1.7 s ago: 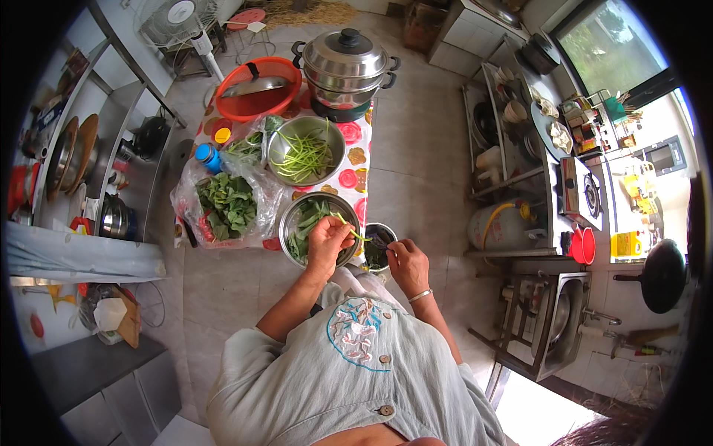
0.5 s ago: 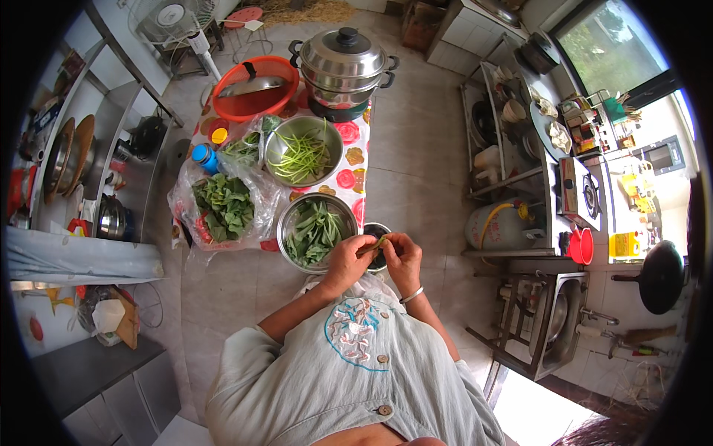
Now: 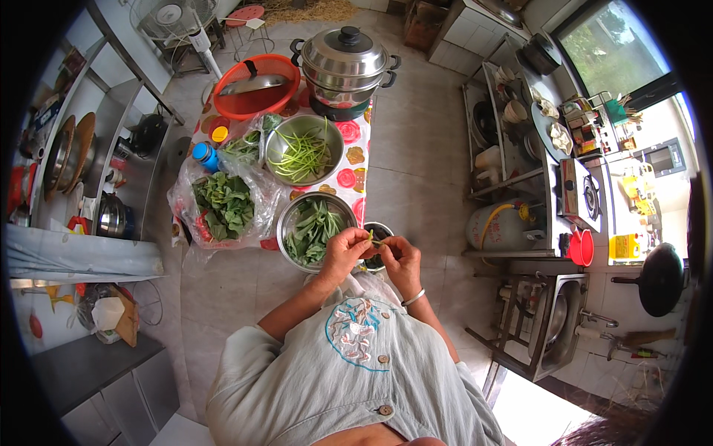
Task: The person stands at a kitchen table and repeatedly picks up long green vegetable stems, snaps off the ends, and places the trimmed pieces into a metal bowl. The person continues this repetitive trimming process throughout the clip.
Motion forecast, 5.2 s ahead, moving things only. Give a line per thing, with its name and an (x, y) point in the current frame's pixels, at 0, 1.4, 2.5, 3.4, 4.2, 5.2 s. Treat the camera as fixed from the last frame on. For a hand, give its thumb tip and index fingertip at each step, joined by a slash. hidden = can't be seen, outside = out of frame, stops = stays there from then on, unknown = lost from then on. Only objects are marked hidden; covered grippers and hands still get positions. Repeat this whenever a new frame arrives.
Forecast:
thin green vegetable stem: (373, 242) (378, 251) (363, 245) (381, 255) (376, 252) (374, 250)
left hand: (367, 240)/(369, 236) (377, 254)/(377, 250) (365, 241)/(371, 244) (384, 259)/(381, 254) (378, 257)/(379, 252) (373, 245)/(373, 245)
right hand: (383, 246)/(383, 245) (392, 247)/(391, 252) (436, 249)/(435, 247) (394, 257)/(394, 261) (402, 251)/(398, 250) (404, 255)/(404, 257)

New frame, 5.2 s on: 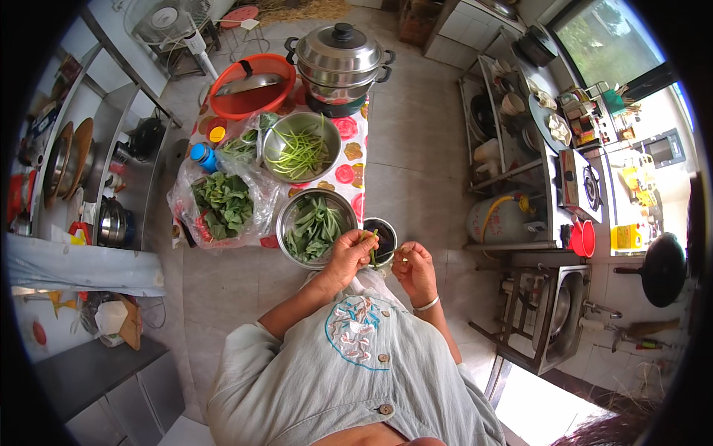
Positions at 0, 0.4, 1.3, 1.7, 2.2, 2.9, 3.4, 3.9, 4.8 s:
left hand: (372, 238)/(372, 239) (359, 231)/(361, 232) (374, 245)/(375, 246) (370, 246)/(377, 236) (368, 246)/(376, 233) (375, 256)/(386, 240) (377, 259)/(383, 244) (376, 249)/(375, 243) (367, 233)/(368, 237)
right hand: (404, 248)/(404, 250) (436, 249)/(434, 250) (382, 241)/(380, 243) (381, 244)/(379, 247) (384, 247)/(382, 249) (387, 250)/(388, 256) (381, 252)/(382, 257) (381, 251)/(383, 255) (384, 261)/(385, 264)

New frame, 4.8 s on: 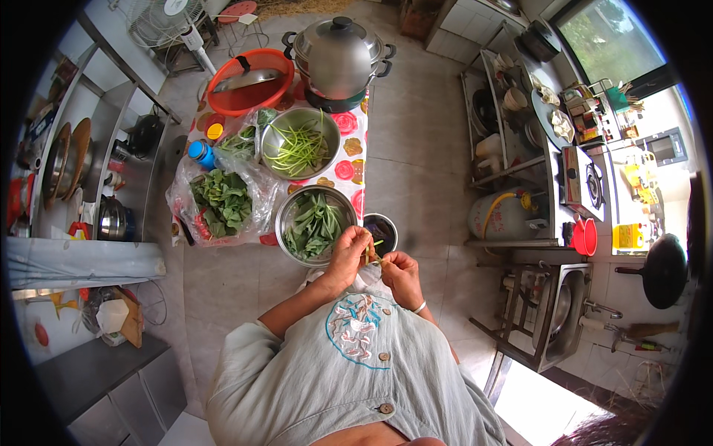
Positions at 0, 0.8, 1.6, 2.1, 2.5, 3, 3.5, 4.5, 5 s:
thin green vegetable stem: (371, 250) (324, 202) hidden hidden hidden hidden hidden hidden hidden
left hand: (366, 233)/(367, 236) (318, 193)/(315, 189) (233, 224)/(232, 223) (222, 240)/(217, 238) (203, 223)/(203, 220) (223, 214)/(219, 213) (234, 227)/(235, 228) (207, 188)/(208, 190) (194, 187)/(193, 189)
right hand: (384, 260)/(384, 264) (407, 245)/(404, 244) (400, 251)/(400, 250) (406, 286)/(408, 286) (377, 282)/(377, 282) (373, 305)/(375, 306) (341, 314)/(344, 316) (235, 207)/(237, 201) (231, 197)/(227, 198)

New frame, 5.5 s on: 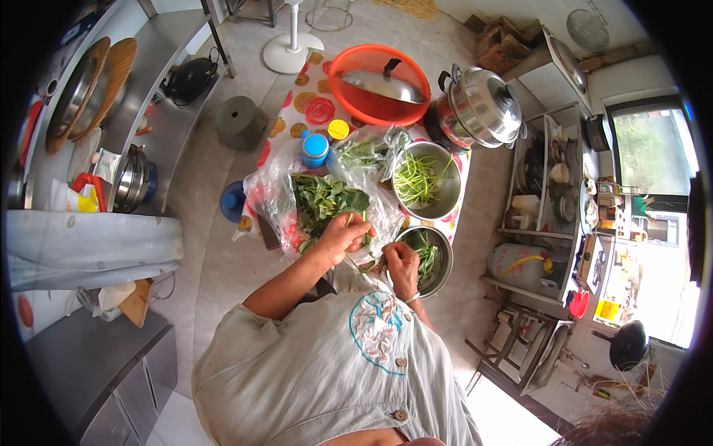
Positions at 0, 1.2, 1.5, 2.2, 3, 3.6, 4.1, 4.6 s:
leafy green vegetable stem: (354, 243) (354, 241) (394, 190) hidden hidden hidden hidden hidden
long thick leafy green stem: hidden hidden hidden hidden (317, 187) (322, 186) (316, 186) (345, 195)
left hand: (367, 223)/(361, 226) (357, 200)/(356, 206) (398, 188)/(400, 193) (319, 227)/(319, 228) (325, 236)/(316, 220) (318, 179)/(314, 181) (330, 190)/(327, 188) (362, 209)/(361, 206)
right hand: (388, 248)/(383, 249) (445, 277)/(440, 278) (430, 311)/(426, 311) (411, 284)/(411, 282) (409, 318)/(408, 319) (410, 314)/(411, 313) (418, 303)/(417, 301) (382, 239)/(382, 230)

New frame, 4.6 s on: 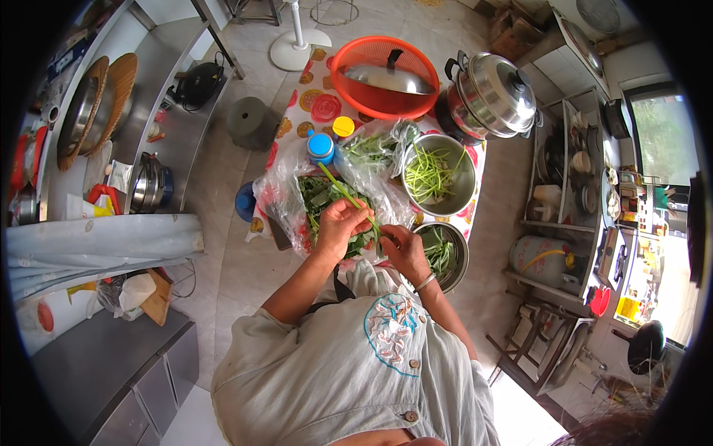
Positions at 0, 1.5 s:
right hand: (387, 241)/(387, 231) (429, 293)/(428, 290)

